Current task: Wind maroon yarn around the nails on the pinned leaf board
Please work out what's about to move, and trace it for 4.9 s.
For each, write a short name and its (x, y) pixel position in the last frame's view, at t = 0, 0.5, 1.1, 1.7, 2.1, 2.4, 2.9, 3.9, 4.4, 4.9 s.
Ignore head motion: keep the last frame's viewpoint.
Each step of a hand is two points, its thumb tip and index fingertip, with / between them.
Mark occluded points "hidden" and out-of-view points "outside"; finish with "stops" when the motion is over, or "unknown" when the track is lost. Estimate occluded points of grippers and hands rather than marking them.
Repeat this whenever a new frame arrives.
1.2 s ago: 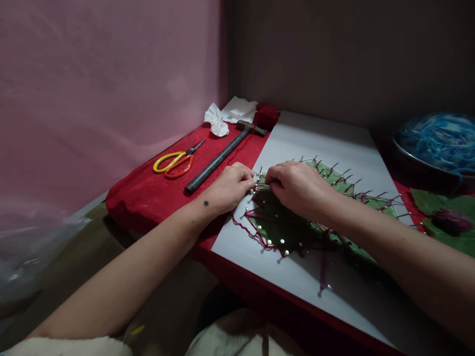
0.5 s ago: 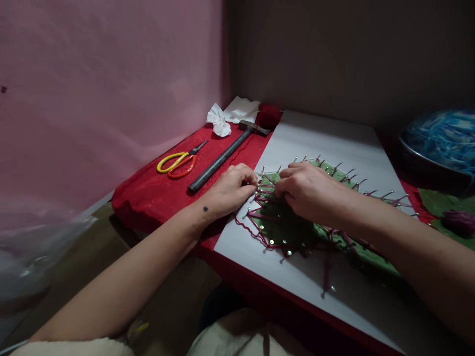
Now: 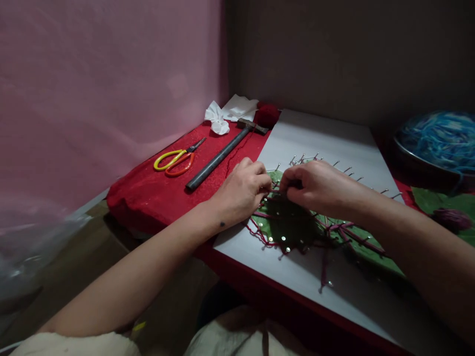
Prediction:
maroon yarn strand: (275, 189) (274, 188) (278, 189) (277, 188) (275, 190) (277, 192) (284, 192) (282, 190) stops
right hand: (294, 192)/(284, 199) (291, 194)/(280, 197) (345, 179)/(343, 182) (369, 178)/(361, 181) (363, 181)/(356, 183) (368, 180)/(356, 175) (308, 197)/(298, 195) (308, 198)/(296, 196) (305, 199)/(289, 186) (297, 189)/(286, 180)

